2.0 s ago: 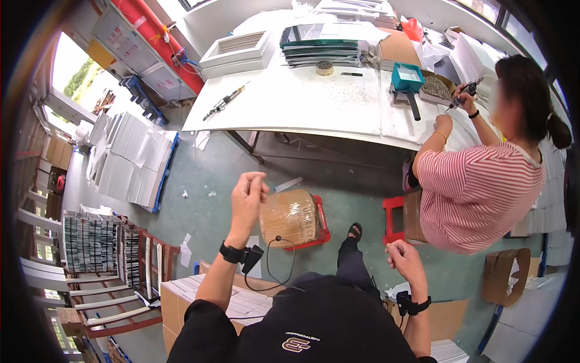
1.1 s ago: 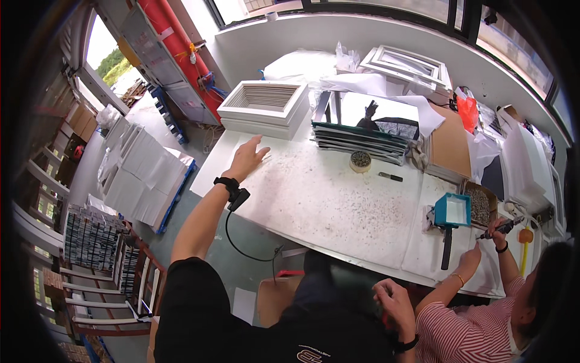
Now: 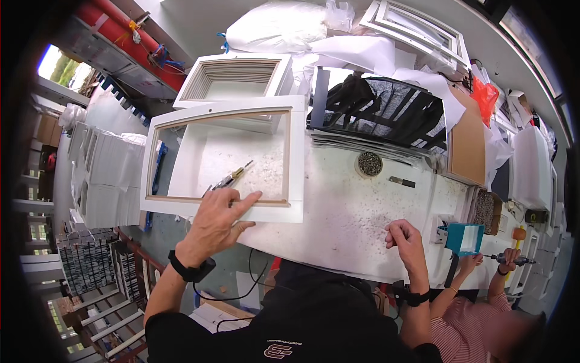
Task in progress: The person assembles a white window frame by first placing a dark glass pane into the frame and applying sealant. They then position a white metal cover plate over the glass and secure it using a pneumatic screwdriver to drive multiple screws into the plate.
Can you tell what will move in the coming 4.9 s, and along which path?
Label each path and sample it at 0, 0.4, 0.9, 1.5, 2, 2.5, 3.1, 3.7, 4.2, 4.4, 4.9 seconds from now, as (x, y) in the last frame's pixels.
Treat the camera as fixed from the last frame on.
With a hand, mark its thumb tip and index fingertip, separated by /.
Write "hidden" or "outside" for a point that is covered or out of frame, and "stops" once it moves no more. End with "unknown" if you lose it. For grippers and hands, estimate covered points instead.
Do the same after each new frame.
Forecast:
white window frame: (224, 159) (306, 220) (319, 211) stops
dark glass pane: (381, 107) (381, 107) (381, 107) (397, 108) (403, 126) (336, 213) (319, 210) stops
left hand: (249, 224)/(258, 193) (330, 276)/(343, 259) (347, 251)/(359, 233) (391, 146)/(401, 123) (370, 119)/(385, 112) (272, 170)/(273, 159) (259, 204)/(256, 193) (257, 206)/(253, 193) (331, 234)/(343, 204) (338, 234)/(349, 204) (435, 246)/(439, 217)
right hand: (392, 225)/(387, 231) (421, 237)/(414, 242) (444, 195)/(437, 197) (459, 139)/(457, 151) (484, 175)/(499, 148) (390, 226)/(385, 222) (370, 216)/(367, 213) (360, 217)/(378, 229) (383, 251)/(387, 259) (436, 267)/(439, 269) (448, 255)/(453, 259)

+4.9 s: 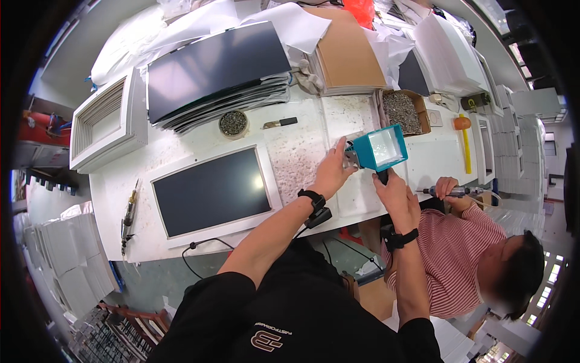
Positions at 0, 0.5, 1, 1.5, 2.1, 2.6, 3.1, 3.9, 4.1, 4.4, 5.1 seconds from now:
teal glue roller: (378, 151) (378, 140) (293, 154) (279, 153) (239, 161) (177, 181) (181, 163) (259, 193) (220, 203) (173, 216) (223, 185)
left hand: (355, 171)/(343, 139) (348, 177)/(335, 150) (183, 245)/(179, 238) (168, 223)/(153, 216) (168, 223)/(156, 215) (170, 221)/(156, 214) (169, 221)/(156, 214) (163, 221)/(154, 213) (157, 227)/(148, 216) (157, 226)/(146, 216) (164, 223)/(152, 213)
right hand: (376, 174)/(384, 175) (378, 170)/(383, 166) (315, 165)/(319, 159) (306, 162)/(303, 155) (267, 167)/(262, 159) (203, 182)/(199, 172) (207, 170)/(206, 161) (290, 197)/(291, 190) (251, 206)/(250, 197) (199, 216)/(198, 207) (255, 189)/(257, 182)

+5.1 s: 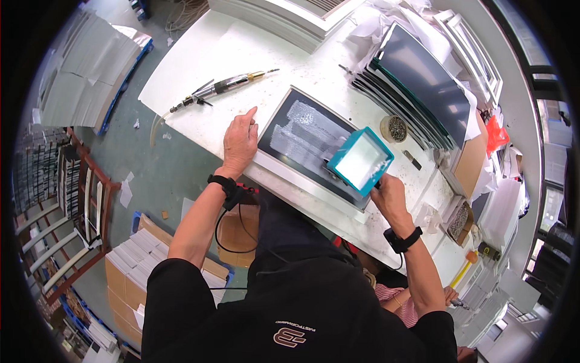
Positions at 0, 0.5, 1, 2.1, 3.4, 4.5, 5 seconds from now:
teal glue roller: (360, 162) (452, 221) (451, 236) (447, 232) stops
white cover plate: (471, 159) (471, 159) (471, 159) (471, 159) (532, 137) (300, 184) (318, 167)
left hand: (254, 127)/(255, 108) (247, 125)/(248, 109) (243, 122)/(245, 108) (438, 202)/(450, 184) (541, 138)/(537, 127) (227, 140)/(242, 141) (247, 130)/(264, 132)
right hand: (370, 186)/(377, 184) (428, 234)/(428, 240) (432, 243)/(432, 248) (429, 265)/(437, 263) (406, 276)/(412, 271) (372, 219)/(363, 210) (380, 231)/(396, 220)

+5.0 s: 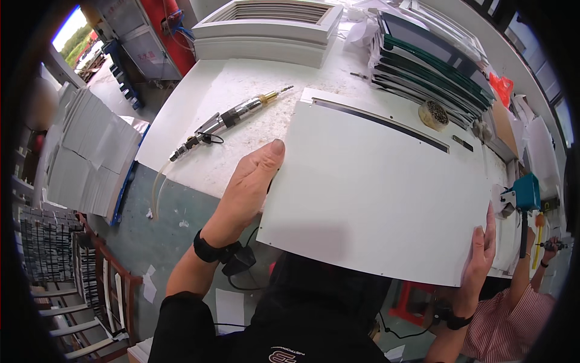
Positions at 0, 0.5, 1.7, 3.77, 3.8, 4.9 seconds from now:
white window frame: (376, 114) (376, 114) (376, 114) (407, 202) (403, 206) (362, 232)
white cover plate: (376, 191) (397, 163) (381, 160) (382, 191) (381, 196) (356, 222)
left hand: (275, 146)/(299, 151) (272, 174)/(278, 163) (282, 194)/(295, 173) (425, 205)/(445, 189) (424, 212)/(445, 197) (403, 257)/(431, 251)
right hand: (478, 228)/(485, 207) (478, 178)/(480, 163) (458, 165)/(463, 151) (429, 269)/(436, 252) (423, 278)/(430, 260) (378, 303)/(375, 286)

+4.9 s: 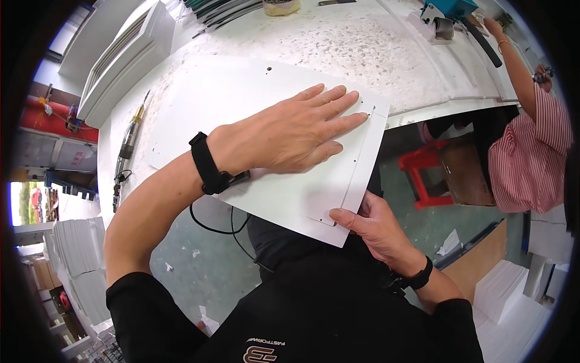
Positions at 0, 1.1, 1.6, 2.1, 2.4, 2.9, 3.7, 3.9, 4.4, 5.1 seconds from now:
white window frame: (267, 150) (260, 142) (283, 111) (281, 86) (277, 91) stops
white cover plate: (265, 145) (259, 138) (281, 106) (274, 81) (277, 88) stops
silver pneumatic screwdriver: (130, 143) (130, 143) (130, 143) (130, 143) (130, 143) (130, 143) (130, 143) (130, 143) (128, 156) outside
left hand: (332, 143)/(362, 115) (348, 140)/(361, 102) (231, 165)/(222, 115) (219, 174)/(204, 135) (217, 174)/(205, 136) (222, 174)/(212, 136) (223, 186)/(213, 155) (223, 212)/(209, 184) (300, 290)/(305, 291) (312, 287)/(315, 289)
right hand: (334, 211)/(330, 194) (326, 203)/(318, 189) (393, 125)/(394, 112) (371, 58)/(390, 59) (340, 113)/(331, 82) (245, 96)/(249, 64) (186, 110)/(178, 88) (147, 129)/(126, 129) (139, 151)/(119, 154) unknown

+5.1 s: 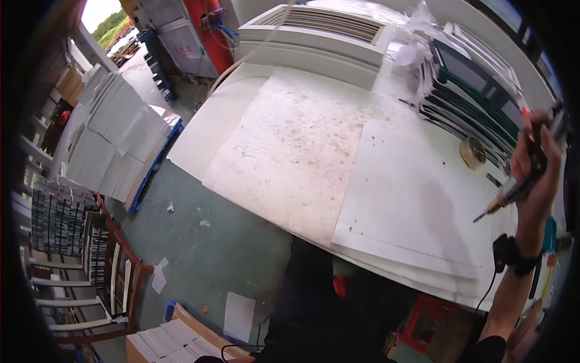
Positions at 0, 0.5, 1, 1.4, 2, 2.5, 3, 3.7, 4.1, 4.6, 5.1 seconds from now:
silver pneumatic screwdriver: (526, 177) (532, 172) (558, 236) (560, 257) (555, 246) (552, 246) (550, 242) (547, 241) (547, 247) (543, 258) (543, 260)
single small screw: hidden hidden hidden hidden hidden hidden hidden hidden (466, 200) (461, 260) (463, 259)
left hand: (283, 338)/(282, 339) (290, 325)/(288, 328) (257, 281)/(251, 279) (464, 184)/(458, 176) (476, 159)/(479, 155) (474, 153)/(474, 151) (473, 153)/(474, 151) (455, 197)/(456, 194) (462, 198)/(460, 198) (458, 258)/(455, 259) (459, 258)/(458, 256)
right hand: (544, 129)/(527, 117) (555, 144)/(549, 135) unknown

